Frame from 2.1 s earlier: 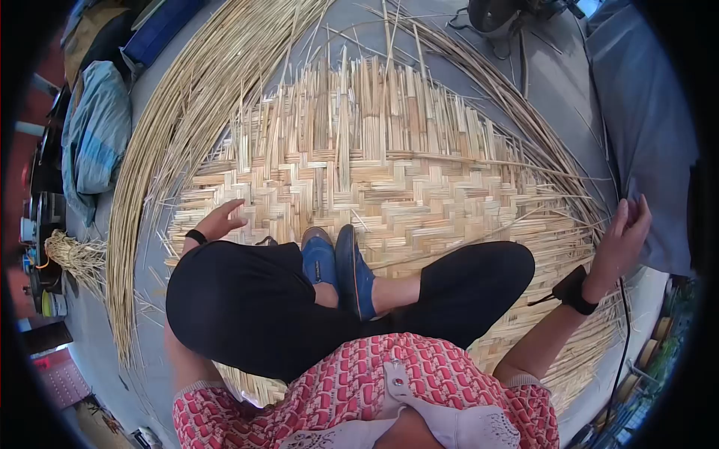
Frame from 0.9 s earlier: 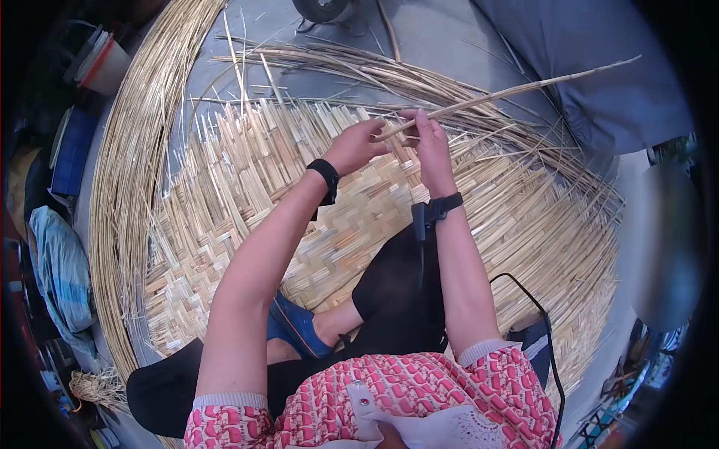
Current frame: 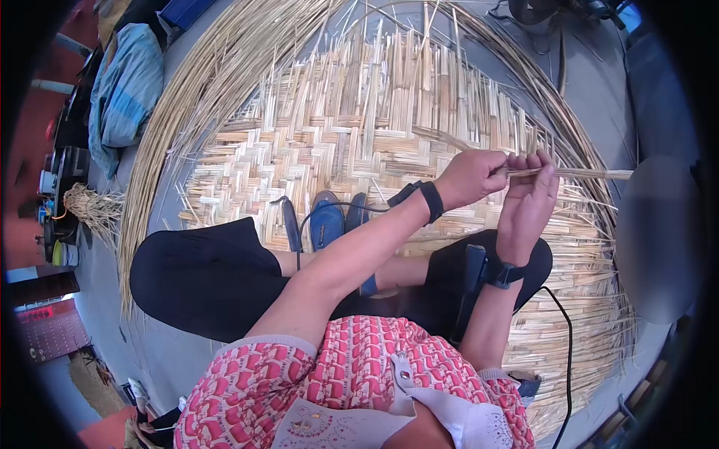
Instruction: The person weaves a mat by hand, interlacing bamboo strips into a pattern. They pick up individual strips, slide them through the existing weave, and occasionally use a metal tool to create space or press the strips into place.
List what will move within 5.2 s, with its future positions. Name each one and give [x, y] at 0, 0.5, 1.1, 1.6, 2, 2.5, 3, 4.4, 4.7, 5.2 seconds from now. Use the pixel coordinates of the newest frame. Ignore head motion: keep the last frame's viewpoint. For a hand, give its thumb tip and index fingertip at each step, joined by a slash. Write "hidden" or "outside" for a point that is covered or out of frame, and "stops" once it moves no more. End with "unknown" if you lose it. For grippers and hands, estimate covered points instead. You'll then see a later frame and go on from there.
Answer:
long flat bamboo strip: [519, 172] [498, 137] [486, 119] [486, 119] [486, 119] [486, 119] [486, 119] hidden hidden hidden
left hand: [503, 171]/[496, 173] [442, 131]/[438, 126] [426, 90]/[426, 111] [408, 73]/[411, 80] [405, 92]/[399, 89] [407, 99]/[410, 98] [391, 88]/[380, 71] [466, 114]/[467, 122] [463, 113]/[468, 120] [460, 110]/[465, 116]
right hand: [552, 163]/[541, 150] [401, 203]/[386, 202] [442, 102]/[450, 99] [440, 107]/[445, 101] [435, 98]/[432, 91] [418, 100]/[424, 101] [431, 82]/[436, 68] [496, 119]/[501, 113] [498, 119]/[503, 112] [484, 122]/[481, 116]

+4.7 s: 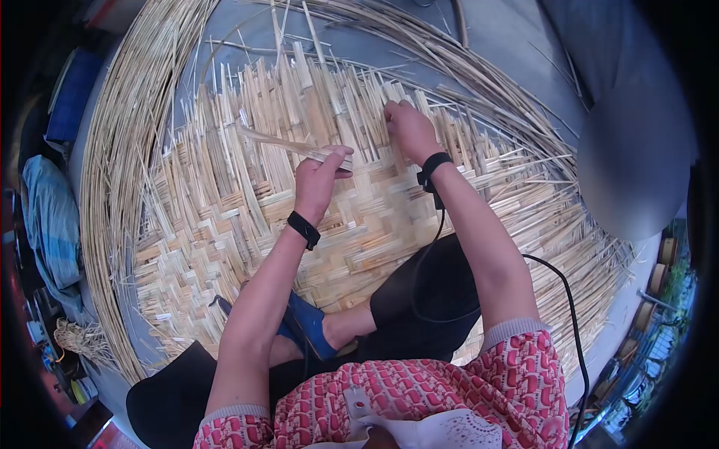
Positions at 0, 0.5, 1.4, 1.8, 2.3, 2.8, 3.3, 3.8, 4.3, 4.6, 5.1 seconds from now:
long flat bamboo strip: hidden hidden hidden [432, 153] [428, 151] [431, 145] [446, 142] hidden hidden hidden hidden
left hand: [339, 149]/[350, 151] [333, 148]/[344, 148] [350, 190]/[347, 155] [407, 159]/[417, 135] [408, 158]/[408, 146] [419, 152]/[424, 142] [416, 154]/[416, 149] [411, 144]/[406, 142] [406, 148]/[404, 135] [419, 174]/[410, 140] [421, 236]/[418, 187]
right hand: [391, 121]/[395, 109] [371, 142]/[368, 130] [401, 146]/[412, 142] [440, 157]/[439, 150] [431, 158]/[436, 152] [433, 148]/[431, 147] [448, 106]/[450, 113] [423, 126]/[418, 117] [422, 116]/[422, 118] [413, 111]/[412, 115] [429, 168]/[416, 142]

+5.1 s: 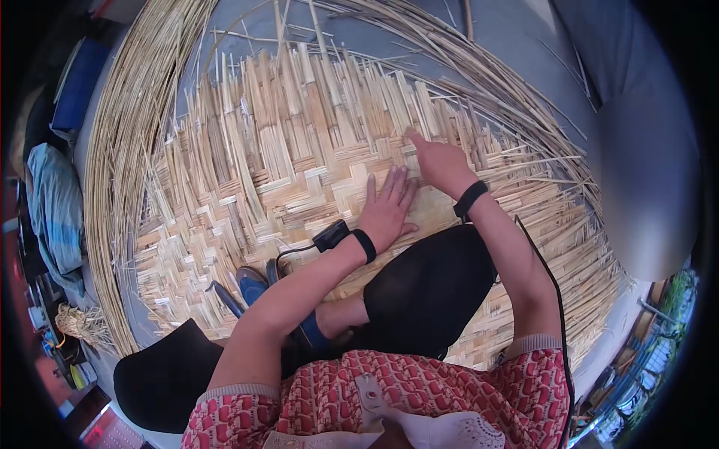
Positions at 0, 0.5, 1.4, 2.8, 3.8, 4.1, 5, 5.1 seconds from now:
left hand: [417, 229]/[415, 179] [233, 186]/[224, 187] [235, 174]/[229, 175] [53, 268]/[24, 250] [232, 409]/[236, 411] [241, 398]/[244, 401] [158, 347]/[159, 348] [156, 351]/[158, 351]
right hand: [427, 160]/[415, 133] [428, 175]/[416, 145] [261, 217]/[258, 212] [249, 211]/[250, 206] [261, 214]/[260, 207] [232, 236]/[231, 228] [250, 188]/[253, 182] [230, 190]/[233, 181]

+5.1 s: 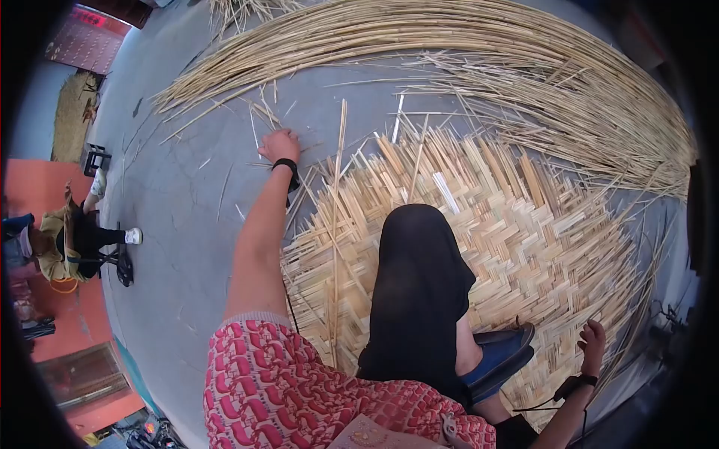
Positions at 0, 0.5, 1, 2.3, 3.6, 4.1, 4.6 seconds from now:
short flat bamboo strip: [267, 118] [497, 308] [569, 371] [574, 310] [579, 316] [565, 352] [574, 312]
left hand: [293, 133]/[290, 133] [432, 359]/[445, 346] [577, 364]/[587, 347] [551, 312]/[550, 310] [564, 327]/[569, 318] [560, 349]/[565, 348] [562, 319]/[564, 313]
right hand: [588, 328]/[589, 321] [506, 276]/[526, 258] [549, 370]/[553, 363] [556, 316]/[560, 310] [555, 319]/[560, 311] [549, 341]/[553, 333] [544, 321]/[550, 317]

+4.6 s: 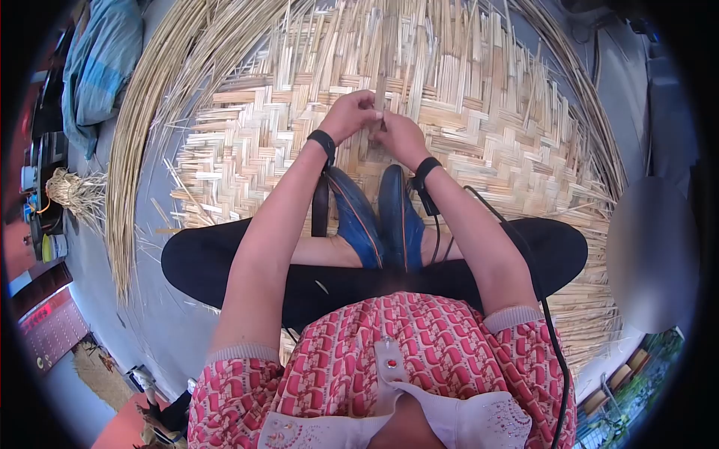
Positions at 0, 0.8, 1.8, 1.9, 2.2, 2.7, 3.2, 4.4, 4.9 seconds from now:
short flat bamboo strip: [380, 95] [409, 85] [417, 89] stops
left hand: [381, 115]/[378, 109] [382, 115]/[379, 111] [384, 107]/[378, 102] [382, 108]/[380, 104] [382, 110]/[382, 106] [385, 108]/[376, 105] [383, 104]/[376, 102] [384, 136]/[362, 127] [378, 139]/[374, 136]
right hand: [373, 138]/[380, 127] [420, 56]/[423, 60] [442, 123]/[440, 128] [442, 122]/[440, 126] [439, 123]/[438, 127] [439, 127]/[437, 130] [437, 130]/[435, 134] [617, 289]/[620, 280] [526, 279]/[529, 265]

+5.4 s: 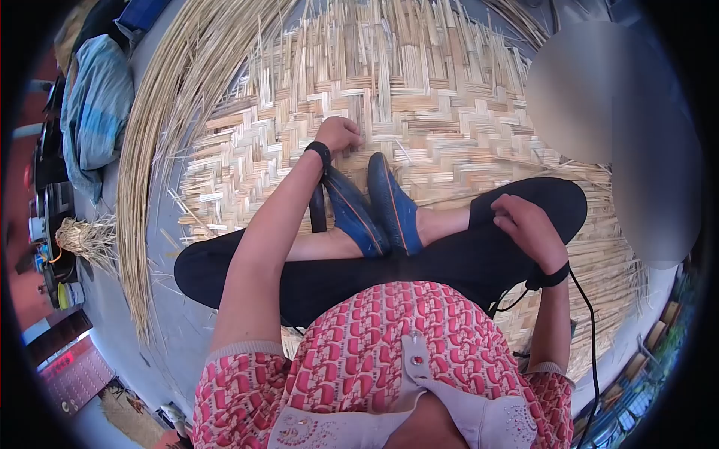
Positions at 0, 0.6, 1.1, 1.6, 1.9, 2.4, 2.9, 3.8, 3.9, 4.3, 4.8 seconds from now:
long thin bamboo strip: [547, 167] [547, 167] [547, 167] [547, 167] [487, 160] [477, 122] [554, 132] stops
left hand: [360, 142]/[357, 138] [361, 146]/[362, 137] [373, 123]/[370, 124] [396, 136]/[394, 135] [428, 159]/[426, 158] [364, 113]/[357, 112] [303, 68]/[295, 64] [356, 35]/[358, 34] [382, 40]/[384, 38] [453, 86]/[456, 84] [443, 42]/[439, 38]
right hand: [499, 219]/[501, 209] [490, 215]/[490, 204] [490, 168]/[494, 160] [490, 161]/[486, 160] [463, 183]/[464, 184] [429, 117]/[433, 117] [453, 123]/[451, 114] [464, 149]/[462, 139] [519, 128]/[515, 111] [615, 129]/[614, 125] [578, 108]/[577, 101]

